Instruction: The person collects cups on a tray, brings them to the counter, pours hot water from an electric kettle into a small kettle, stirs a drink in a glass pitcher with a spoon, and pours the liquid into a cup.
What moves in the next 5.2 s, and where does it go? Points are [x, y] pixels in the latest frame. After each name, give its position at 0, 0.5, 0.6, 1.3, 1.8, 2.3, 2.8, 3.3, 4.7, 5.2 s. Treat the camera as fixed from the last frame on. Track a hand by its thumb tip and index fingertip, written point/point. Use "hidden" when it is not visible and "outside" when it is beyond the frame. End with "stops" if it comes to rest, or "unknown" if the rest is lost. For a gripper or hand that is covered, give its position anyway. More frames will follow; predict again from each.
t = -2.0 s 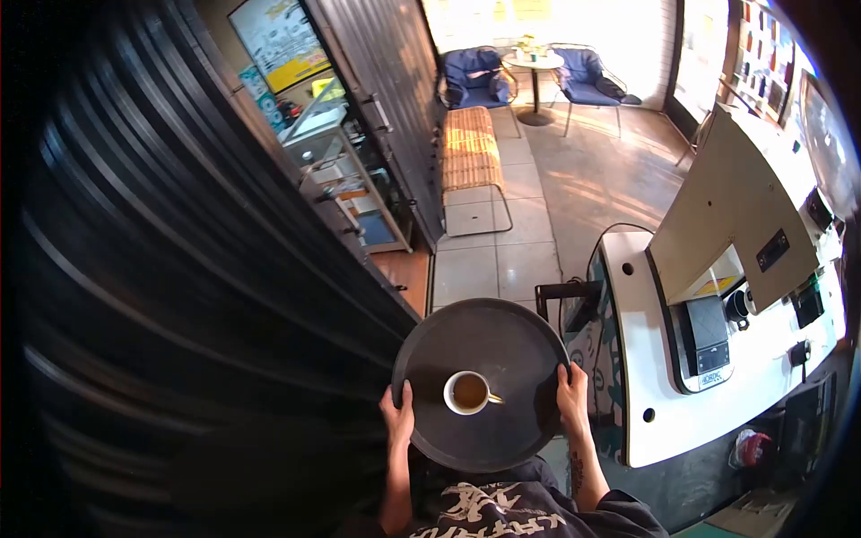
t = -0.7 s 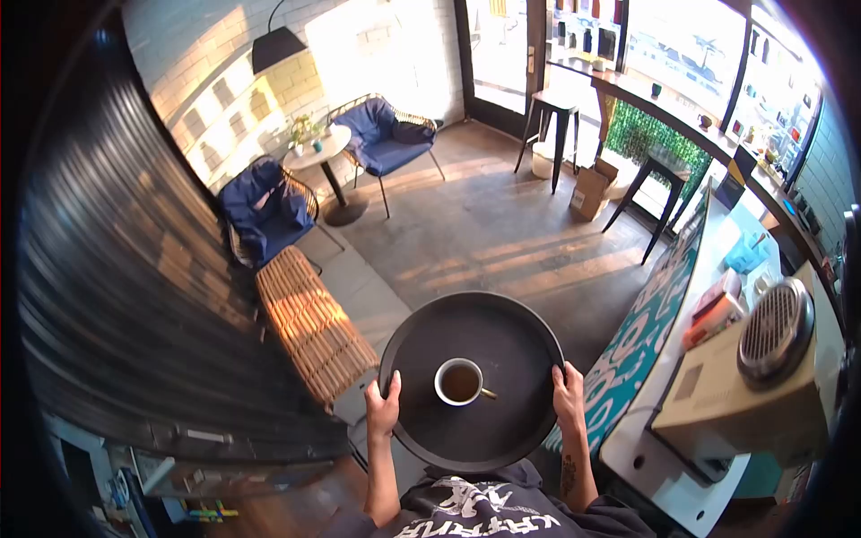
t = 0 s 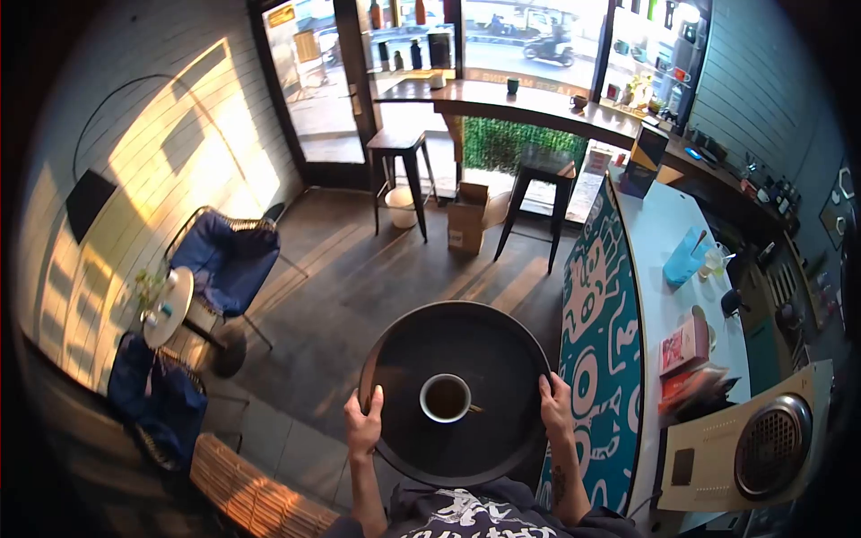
round dark serving tray: [456, 393] [481, 250] [490, 235] [535, 145] [548, 118] [545, 118] [551, 115] stops
tall white and brown mug: [445, 399] [476, 249] [485, 235] [528, 144] [543, 117] [540, 116] [548, 114] [548, 113] [576, 90] [578, 99]
small brown ceramic cup: [579, 102] [579, 102] [579, 102] [579, 102] [579, 102] [579, 102] [580, 103] [602, 108] stops
left hand: [379, 387]/[378, 391] [429, 231]/[429, 235] [440, 219]/[439, 220] [489, 132]/[497, 136] [512, 111]/[517, 114] [513, 109]/[517, 112] [521, 110]/[527, 111] stops
right hand: [541, 375]/[540, 387] [555, 265]/[549, 277] [560, 249]/[553, 259] [583, 154]/[581, 163] [587, 125]/[588, 131] [580, 114]/[585, 118] [578, 109]/[583, 101] [599, 114]/[608, 109] [571, 89]/[580, 86] [573, 97]/[584, 95]

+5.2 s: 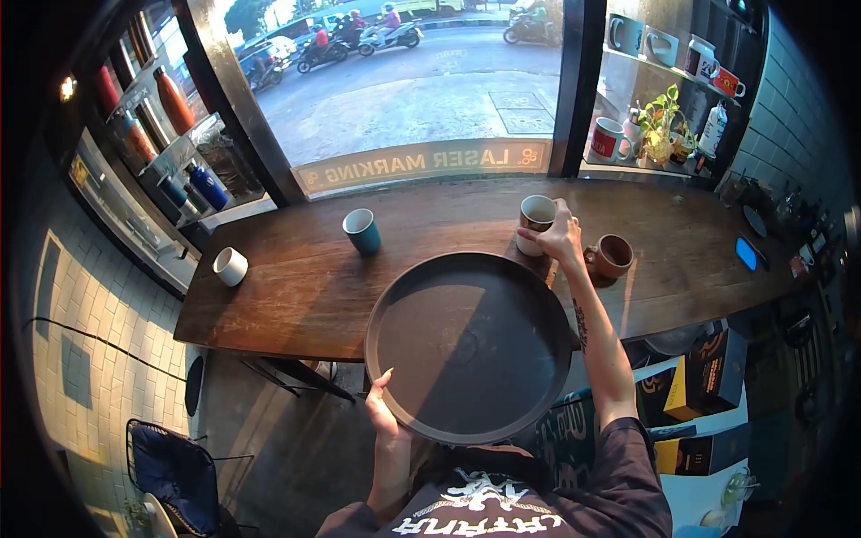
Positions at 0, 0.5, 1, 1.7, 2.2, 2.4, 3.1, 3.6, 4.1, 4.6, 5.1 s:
round dark serving tray: [468, 347] [470, 347] [472, 347] [481, 353] [490, 361] [467, 387] [271, 480] [240, 459] [268, 469] [307, 465] [299, 463]
small brown ceramic cup: [611, 257] [611, 257] [612, 258] [615, 271] [550, 320] [486, 368] [250, 473] [215, 440] [248, 400] [297, 368] [293, 351]
left hand: [383, 374]/[398, 362] [382, 373]/[399, 362] [384, 372]/[400, 360] [392, 387]/[407, 371] [399, 403]/[425, 383] [378, 428]/[404, 408] [256, 528]/[263, 511] [235, 504]/[240, 489] [259, 507]/[265, 498] [293, 499]/[301, 492] unknown
right hand: [522, 232]/[550, 208] [574, 268]/[582, 261] [575, 256]/[582, 253] [607, 276]/[595, 290] [547, 348]/[538, 365] [493, 394]/[489, 409] [270, 488]/[280, 492] [226, 443]/[235, 452] [255, 404]/[259, 410] [302, 370]/[303, 374] [294, 354]/[298, 353]

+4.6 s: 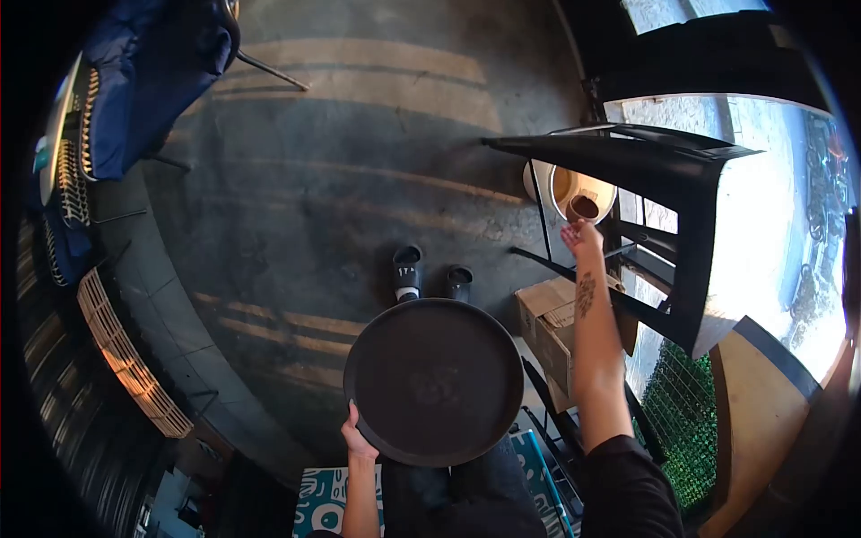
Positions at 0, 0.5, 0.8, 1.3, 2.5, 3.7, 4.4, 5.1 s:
round dark serving tray: [433, 382] [425, 363] [420, 351] [401, 388] outside outside outside outside
small brown ceramic cup: [583, 210] [618, 207] [628, 208] [569, 288] outside outside outside outside
right hand: [579, 217]/[573, 222] [613, 212]/[614, 217] [621, 218]/[624, 222] [577, 324]/[567, 329] outside outside outside outside

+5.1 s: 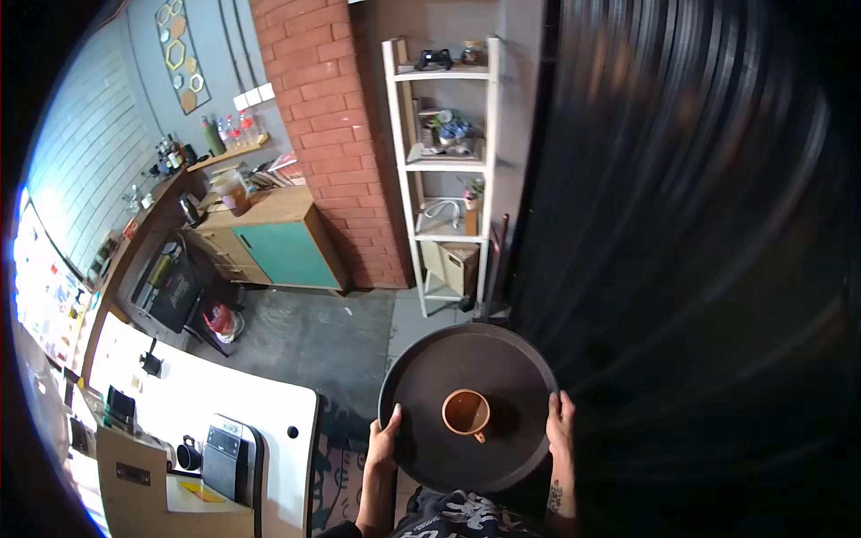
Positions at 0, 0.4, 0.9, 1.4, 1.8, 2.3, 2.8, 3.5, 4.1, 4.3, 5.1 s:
round dark serving tray: [468, 408] [423, 294] [324, 261] [270, 242] [261, 224] [271, 215] [275, 210] [276, 208] [276, 208] [276, 208] hidden
small brown ceramic cup: [465, 413] [420, 287] [316, 250] [260, 231] [253, 215] [263, 207] [269, 203] [267, 197] [231, 213] [199, 236] [155, 352]
left hand: [399, 406]/[407, 416] [359, 302]/[374, 310] [263, 286]/[275, 283] [225, 271]/[231, 269] [227, 252]/[232, 249] [240, 233]/[243, 235] [246, 228]/[248, 230] [240, 227]/[245, 230] [218, 253]/[219, 256] [199, 267]/[204, 272] [165, 356]/[168, 366]
right hand: [554, 395]/[560, 391] [488, 262]/[496, 263] [368, 222]/[373, 228] [303, 208]/[308, 214] [284, 194]/[289, 196] [293, 190]/[295, 192] [293, 195]/[296, 189] [272, 203]/[273, 209] [240, 218]/[241, 223] [210, 238]/[213, 242] [160, 346]/[167, 340]

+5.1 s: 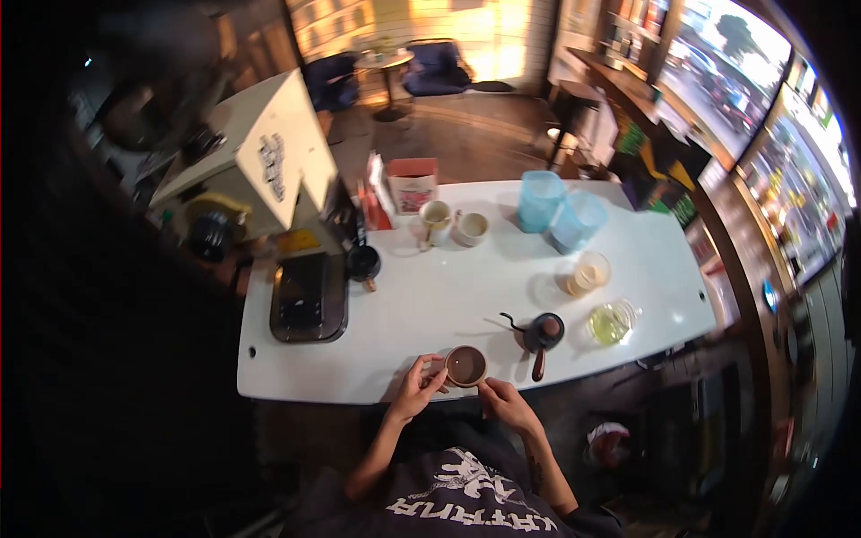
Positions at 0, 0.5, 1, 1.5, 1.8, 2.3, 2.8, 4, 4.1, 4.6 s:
small brown ceramic cup: [465, 366] [404, 345] [372, 311] [367, 305] [365, 303] [359, 294] stops
tall cream mug with brown handle: [435, 222] [435, 222] [435, 222] [435, 222] [435, 222] [435, 222] [435, 222] [430, 251] [428, 259] [416, 299]
short cream ceramic cup: [471, 229] [471, 229] [471, 229] [471, 229] [471, 229] [471, 229] [471, 229] [463, 261] [461, 270] [456, 313]
left hand: [446, 374]/[443, 362] [395, 357]/[385, 340] [365, 318]/[354, 306] [360, 313]/[348, 300] [357, 310]/[346, 296] [348, 298]/[340, 286] [399, 270]/[399, 258] [425, 266]/[427, 274] [421, 275]/[424, 283] [404, 315]/[405, 325]
right hand: [481, 383]/[482, 399] [423, 352]/[426, 369] [390, 324]/[393, 323] [385, 316]/[387, 320] [381, 315]/[385, 321] [367, 309]/[374, 310] [455, 247]/[469, 230] [453, 272]/[467, 256] [451, 281]/[467, 267] [441, 322]/[468, 304]

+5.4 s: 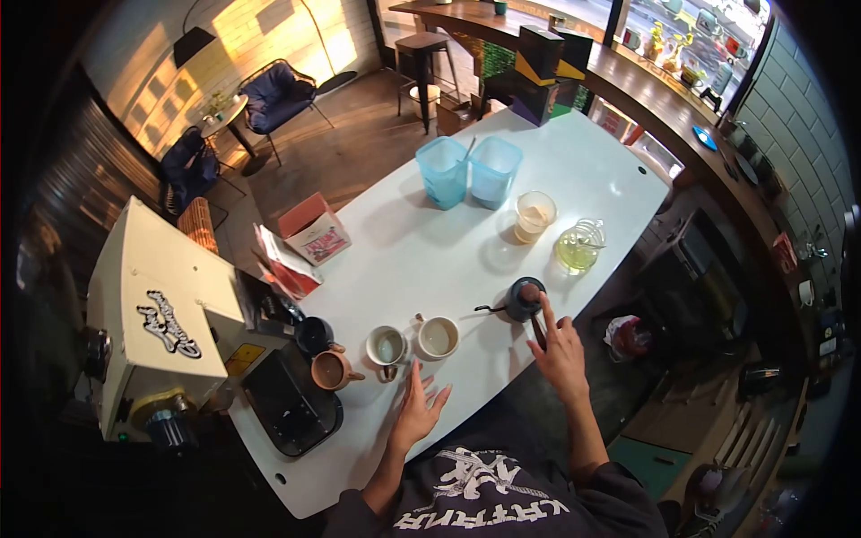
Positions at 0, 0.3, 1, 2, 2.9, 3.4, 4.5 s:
short cream ceramic cup: [436, 338] [439, 335] [455, 308] stops
black kettle lid with wooden knob: [529, 293] [529, 293] [529, 293] [543, 282] [586, 282] [576, 284] [603, 298]
small black gooseneck kettle: [523, 300] [523, 300] [523, 300] [523, 300] [523, 300] [523, 300] [554, 284]
left hand: [448, 390]/[415, 360] [463, 368]/[417, 341] [478, 330]/[431, 303] [477, 320]/[438, 295] [481, 319]/[434, 291] [549, 340]/[544, 308] [580, 331]/[581, 320]
right hand: [535, 345]/[548, 294] [531, 336]/[540, 289] [552, 304]/[561, 261] [549, 303]/[557, 272] [586, 289]/[595, 275] [573, 292]/[584, 277] [634, 406]/[639, 402]

